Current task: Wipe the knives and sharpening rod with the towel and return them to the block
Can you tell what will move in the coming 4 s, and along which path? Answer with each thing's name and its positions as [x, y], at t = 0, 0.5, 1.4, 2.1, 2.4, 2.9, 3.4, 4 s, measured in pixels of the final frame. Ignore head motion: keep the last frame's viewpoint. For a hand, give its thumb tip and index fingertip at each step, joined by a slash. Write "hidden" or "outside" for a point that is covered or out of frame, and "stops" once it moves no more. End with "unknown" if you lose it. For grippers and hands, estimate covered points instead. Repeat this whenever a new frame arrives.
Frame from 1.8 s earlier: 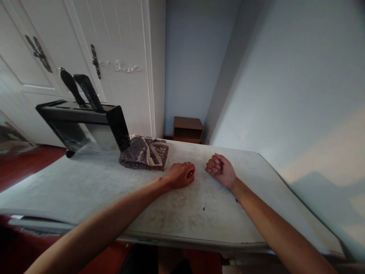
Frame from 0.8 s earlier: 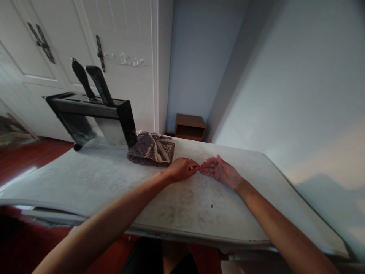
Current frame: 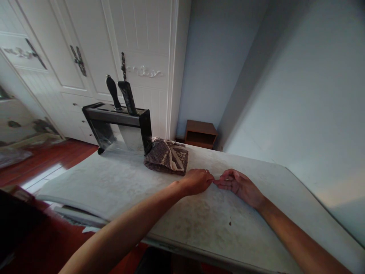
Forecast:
left hand: [210, 180]/[212, 185] [208, 180]/[208, 183] [210, 177]/[210, 179] [210, 182]/[212, 184] [212, 187]/[213, 189] [209, 179]/[209, 181] [205, 168]/[206, 170] [196, 169]/[196, 173]
right hand: [233, 173]/[225, 176] [234, 170]/[223, 174] [236, 165]/[222, 172] [235, 172]/[220, 176] [234, 176]/[220, 178] [236, 172]/[219, 175] [238, 166]/[224, 171] [239, 166]/[228, 169]

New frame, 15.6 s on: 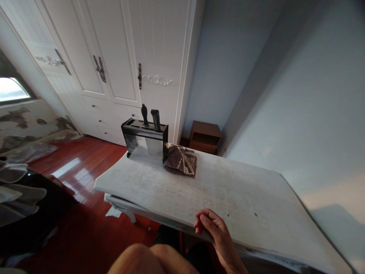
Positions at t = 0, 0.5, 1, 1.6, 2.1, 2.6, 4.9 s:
brown patterned towel: [180, 161] [180, 161] [180, 161] [178, 157] [182, 160] [201, 168] [203, 169]
right hand: [201, 216]/[196, 218] [207, 213]/[202, 216] [207, 207]/[204, 210] [188, 170]/[185, 160] [183, 176]/[182, 163] [204, 179]/[202, 172] [206, 180]/[204, 171]

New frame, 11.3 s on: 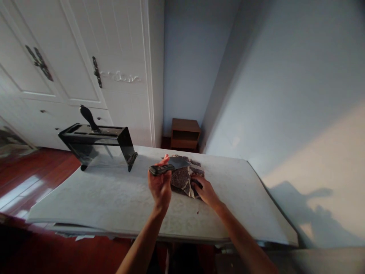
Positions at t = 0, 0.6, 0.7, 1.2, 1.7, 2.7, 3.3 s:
brown patterned towel: [185, 178] [187, 182] [187, 182] [186, 182] [188, 180] [195, 177] [192, 177]
black-handled cleaver: [173, 165] [173, 176] [173, 176] [175, 175] [183, 150] [189, 156] [191, 160]
left hand: [170, 170]/[162, 165] [164, 190]/[160, 183] [163, 189]/[159, 184] [167, 189]/[165, 188] [180, 171]/[177, 166] [185, 179]/[181, 173] [184, 175]/[182, 174]
right hand: [192, 183]/[189, 178] [193, 183]/[189, 178] [193, 183]/[189, 178] [193, 182]/[190, 177] [185, 173]/[187, 165] [200, 165]/[192, 165] [188, 176]/[186, 170]

